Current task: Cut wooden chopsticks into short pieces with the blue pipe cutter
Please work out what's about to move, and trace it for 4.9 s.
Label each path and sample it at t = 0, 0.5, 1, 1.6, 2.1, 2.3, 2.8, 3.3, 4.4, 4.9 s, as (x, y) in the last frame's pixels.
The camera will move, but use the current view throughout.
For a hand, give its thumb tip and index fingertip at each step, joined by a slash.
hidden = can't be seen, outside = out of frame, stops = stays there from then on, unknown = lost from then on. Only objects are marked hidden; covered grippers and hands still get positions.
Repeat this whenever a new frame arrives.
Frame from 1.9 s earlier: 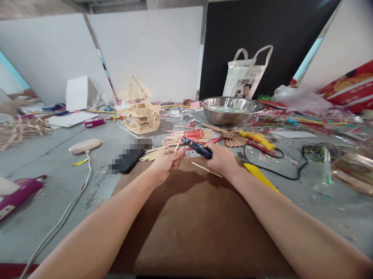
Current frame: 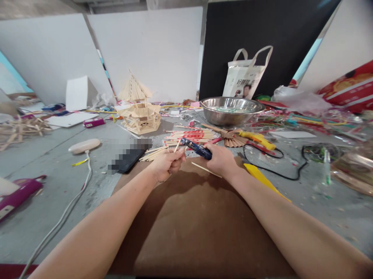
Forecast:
short wooden chopstick: (177, 146) (175, 146) (176, 145) (177, 147) (178, 149) (177, 149) (175, 146) (176, 148) (181, 153) (184, 157)
short wooden chopstick: (182, 153) (180, 152) (181, 152) (182, 155) (182, 158) (182, 157) (180, 154) (181, 153) (187, 155) (189, 158)
left hand: (184, 149)/(182, 160) (183, 148)/(183, 155) (184, 148)/(183, 156) (183, 151)/(182, 161) (182, 154)/(180, 164) (182, 153)/(181, 163) (181, 150)/(180, 160) (183, 148)/(184, 157) (187, 155)/(185, 164) (190, 159)/(186, 169)
right hand: (201, 158)/(203, 151) (201, 156)/(203, 154) (203, 156)/(202, 151) (200, 158)/(201, 150) (198, 160)/(201, 151) (199, 159)/(202, 151) (199, 157)/(203, 154) (201, 156)/(203, 153) (202, 154)/(207, 147) (194, 152)/(200, 161)

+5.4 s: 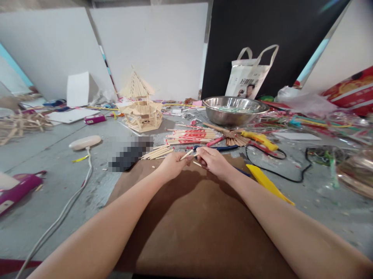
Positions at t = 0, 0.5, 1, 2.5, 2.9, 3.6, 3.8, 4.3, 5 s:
blue pipe cutter: (206, 150) (209, 153) (209, 152) (216, 124) (213, 125) (201, 134) (204, 136) (202, 141) (195, 149)
short wooden chopstick: (190, 157) (187, 153) (179, 152) (188, 164) (171, 146) (177, 145) (180, 146) stops
left hand: (192, 158)/(188, 166) (187, 154)/(185, 159) (180, 154)/(180, 153) (192, 165)/(188, 174) (176, 147)/(173, 155) (180, 145)/(181, 155) (183, 148)/(183, 157) (184, 147)/(187, 146) (183, 150)/(185, 151)
right hand: (196, 149)/(200, 159) (216, 158)/(217, 150) (215, 162)/(223, 155) (214, 141)/(218, 144) (213, 144)/(215, 146) (206, 149)/(189, 147) (205, 151)/(187, 147) (206, 157)/(203, 141) (202, 163)/(198, 146)

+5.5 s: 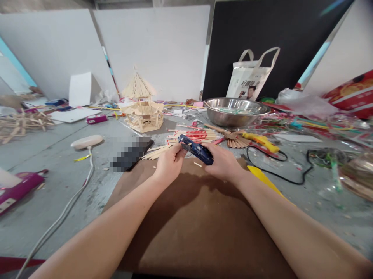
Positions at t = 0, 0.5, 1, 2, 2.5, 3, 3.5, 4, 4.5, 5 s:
blue pipe cutter: (197, 150) (197, 150) (197, 150) (195, 149) (206, 145) (205, 148) (198, 158) (207, 138) (198, 144) (200, 145)
short wooden chopstick: (181, 150) (180, 150) (180, 150) (180, 151) (180, 152) (186, 158) (188, 161) (187, 152) (187, 159) (185, 160)
wooden chopstick: (200, 166) (200, 166) (200, 166) (200, 166) (200, 166) (200, 166) (200, 166) (200, 152) (196, 165) (188, 158)
left hand: (186, 149)/(187, 153) (185, 150)/(186, 155) (186, 149)/(186, 155) (188, 150)/(188, 156) (180, 152)/(181, 153) (185, 160)/(186, 161) (187, 164)/(187, 169) (194, 155)/(196, 155) (198, 155)/(198, 158) (194, 156)/(192, 155)
right hand: (203, 163)/(200, 148) (204, 163)/(200, 148) (205, 163)/(200, 150) (201, 160)/(202, 154) (208, 153)/(214, 145) (208, 155)/(214, 149) (212, 167)/(208, 162) (204, 155)/(205, 152) (197, 161)/(195, 154) (200, 157)/(200, 151)

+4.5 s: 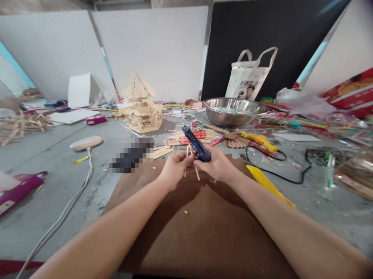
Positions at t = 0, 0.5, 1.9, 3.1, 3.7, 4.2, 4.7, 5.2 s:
blue pipe cutter: (197, 144) (199, 145) (199, 147) (205, 141) (208, 140) (205, 143) (203, 143) (202, 145)
short wooden chopstick: (186, 160) (184, 161) (182, 155) (179, 156) (189, 159) (188, 158) (191, 161) (192, 163)
wooden chopstick: (195, 165) (187, 158) (183, 156) (191, 158) (192, 159) (191, 159) (193, 161) (194, 163)
left hand: (197, 156)/(197, 158) (193, 157)/(191, 156) (185, 149)/(184, 150) (186, 159)/(184, 162) (196, 167)/(195, 165) (192, 169)/(194, 165) (194, 171)/(197, 171) (195, 172)/(197, 176)
right hand: (196, 161)/(194, 155) (199, 157)/(199, 151) (198, 159)/(197, 154) (202, 156)/(202, 153) (202, 154)/(204, 149) (199, 156)/(198, 151) (198, 157)/(197, 152) (197, 159)/(197, 155)

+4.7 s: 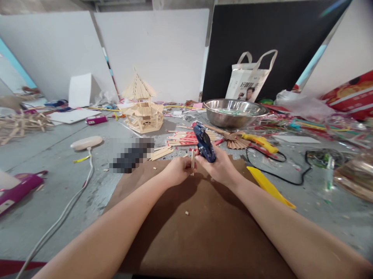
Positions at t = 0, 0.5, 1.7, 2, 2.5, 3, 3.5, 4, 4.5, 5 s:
blue pipe cutter: (205, 144) (203, 146) (203, 144) (199, 152) (199, 155) (203, 155) (204, 154) (202, 154) (200, 153) (199, 153)
short wooden chopstick: (192, 162) (193, 164) (183, 162) (179, 163) (179, 170) (181, 168) (181, 167) (180, 166) (179, 163) (179, 163)
wooden chopstick: (194, 162) (195, 164) (185, 161) (181, 162) (182, 168) (183, 165) (184, 165) (183, 164) (182, 161) (182, 160)
left hand: (195, 171)/(198, 172) (196, 172)/(198, 177) (192, 163)/(189, 170) (187, 163)/(184, 170) (189, 168)/(186, 173) (189, 166)/(188, 171) (189, 165)/(189, 170) (189, 164)/(187, 169) (187, 161)/(186, 165) (187, 161)/(185, 166)
right hand: (199, 157)/(198, 153) (198, 160)/(198, 156) (209, 158)/(204, 146) (212, 163)/(203, 150) (212, 165)/(202, 153) (214, 165)/(202, 157) (213, 165)/(210, 164) (208, 163)/(208, 162) (206, 162)/(207, 161) (205, 161)/(206, 160)

